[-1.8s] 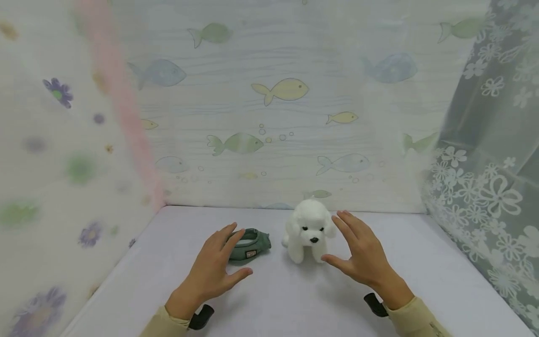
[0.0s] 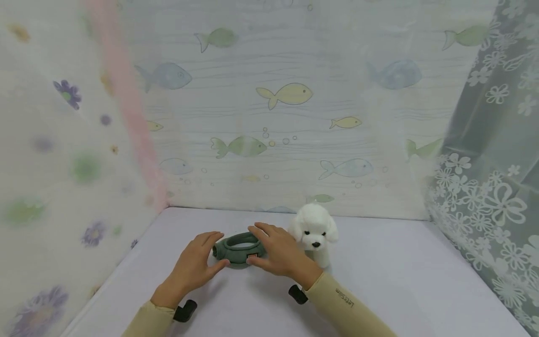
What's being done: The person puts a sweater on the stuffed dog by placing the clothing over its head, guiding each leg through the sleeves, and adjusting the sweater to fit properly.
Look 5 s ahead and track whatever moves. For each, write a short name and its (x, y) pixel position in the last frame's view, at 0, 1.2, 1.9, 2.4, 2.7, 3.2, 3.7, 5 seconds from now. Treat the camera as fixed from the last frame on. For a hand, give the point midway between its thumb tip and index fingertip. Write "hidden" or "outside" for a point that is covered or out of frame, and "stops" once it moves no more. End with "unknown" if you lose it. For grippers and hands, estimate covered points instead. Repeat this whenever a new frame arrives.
small green sweater: (240, 250) (232, 254) (233, 255) (232, 257) (240, 257) (241, 257) (246, 242) (305, 204)
left hand: (224, 248) (220, 246) (221, 252) (221, 252) (232, 258) (230, 255) (234, 243) (288, 202)
right hand: (246, 243) (234, 249) (238, 258) (235, 259) (245, 259) (247, 254) (250, 239) (308, 202)

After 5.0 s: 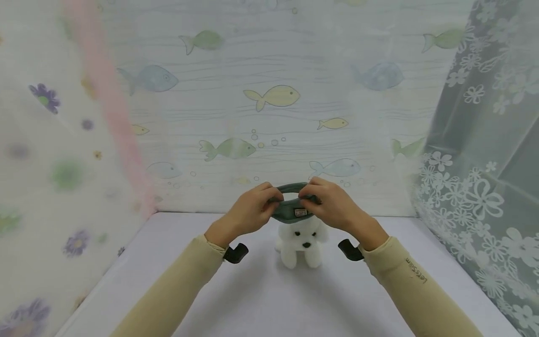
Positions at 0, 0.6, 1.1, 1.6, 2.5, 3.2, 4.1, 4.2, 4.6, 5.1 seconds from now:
small green sweater: (292, 205) (300, 219) (304, 223) (304, 226) (294, 226) (287, 231) (288, 233) (288, 235) (288, 241) (288, 246)
white stuffed dog: (302, 240) (302, 240) (302, 240) (301, 241) (290, 240) (287, 242) (287, 241) (287, 242) (286, 235) (288, 237)
left hand: (277, 203) (286, 213) (290, 220) (293, 232) (281, 234) (275, 234) (279, 237) (279, 238) (278, 243) (281, 247)
right hand: (297, 202) (306, 214) (312, 217) (309, 229) (296, 233) (293, 235) (294, 235) (293, 237) (291, 243) (293, 245)

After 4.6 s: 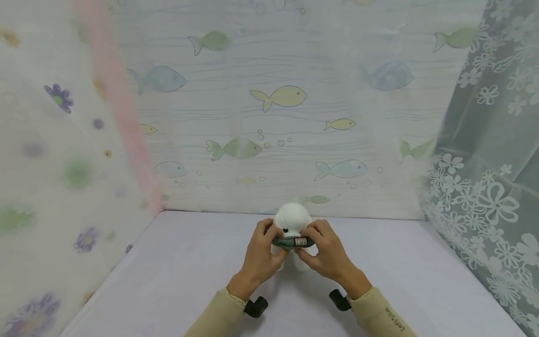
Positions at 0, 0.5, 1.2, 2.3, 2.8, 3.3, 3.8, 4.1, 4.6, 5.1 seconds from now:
small green sweater: (293, 242) (293, 246) (294, 251) (294, 244) (294, 242) (292, 242) (289, 240) (294, 233) stops
right hand: (296, 243) (298, 245) (299, 251) (300, 231) (302, 227) (302, 228) (299, 231) (291, 242) (285, 254) (287, 255)

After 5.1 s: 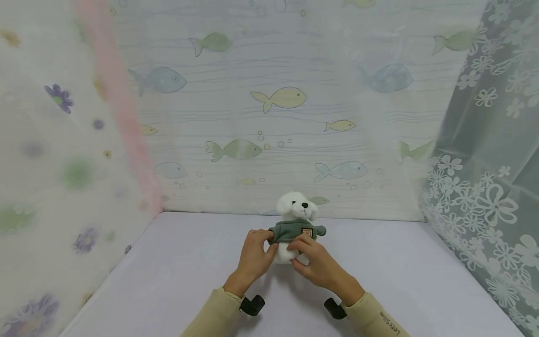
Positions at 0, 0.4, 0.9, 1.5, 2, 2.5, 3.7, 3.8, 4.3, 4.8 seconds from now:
small green sweater: (294, 231) (293, 231) (284, 238) (281, 244) (285, 249) (286, 250) (288, 252) (288, 252) (286, 254) (288, 257)
white stuffed dog: (293, 227) (293, 226) (286, 250) (288, 266) (288, 268) stops
left hand: (275, 240) (274, 241) (281, 239) (280, 251) (279, 250) (283, 253) (277, 247) (276, 247) (279, 249) (280, 252)
right hand: (287, 256) (287, 254) (285, 246) (286, 251) (284, 246) (286, 255) (292, 254) (293, 255) (290, 250) (288, 252)

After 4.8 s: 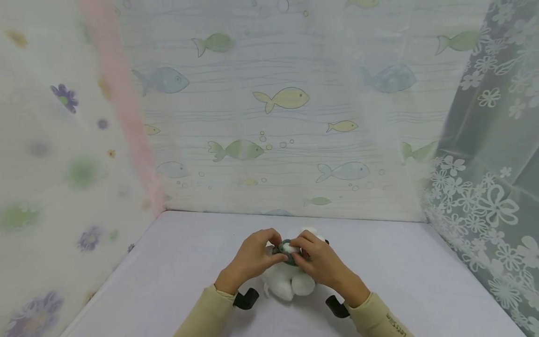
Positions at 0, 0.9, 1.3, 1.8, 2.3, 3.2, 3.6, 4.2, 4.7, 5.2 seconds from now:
small green sweater: (289, 256) (290, 256) (290, 259) (291, 260) (291, 260) (291, 260) (289, 249) (285, 243) (286, 242) (288, 237)
white stuffed dog: (289, 271) (289, 271) (290, 271) (290, 272) (289, 271) (289, 270) (286, 262) (284, 258) (290, 259) (291, 257)
left hand: (281, 252) (280, 251) (283, 249) (281, 249) (288, 250) (287, 247) (277, 238) (276, 237) (285, 244) (290, 246)
right hand: (289, 251) (295, 244) (290, 248) (291, 249) (288, 251) (291, 246) (291, 250) (291, 253) (293, 247) (296, 242)

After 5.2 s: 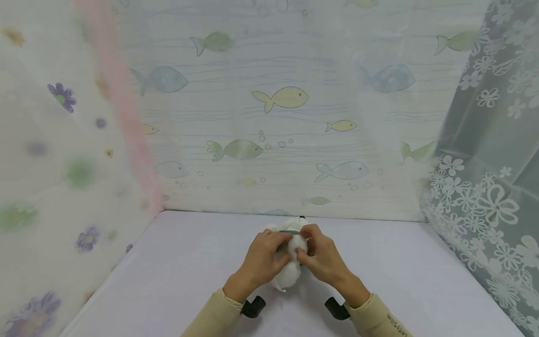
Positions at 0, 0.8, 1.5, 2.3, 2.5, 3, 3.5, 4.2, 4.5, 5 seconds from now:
small green sweater: (288, 238) (295, 240) (292, 239) (301, 240) (302, 241) (294, 249) (291, 252) stops
white stuffed dog: (291, 257) (286, 256) (281, 255) (297, 266) (298, 268) (299, 272) (297, 274) stops
left hand: (290, 246) (281, 242) (274, 237) (292, 249) (290, 246) (291, 241) (291, 244) (287, 246) stops

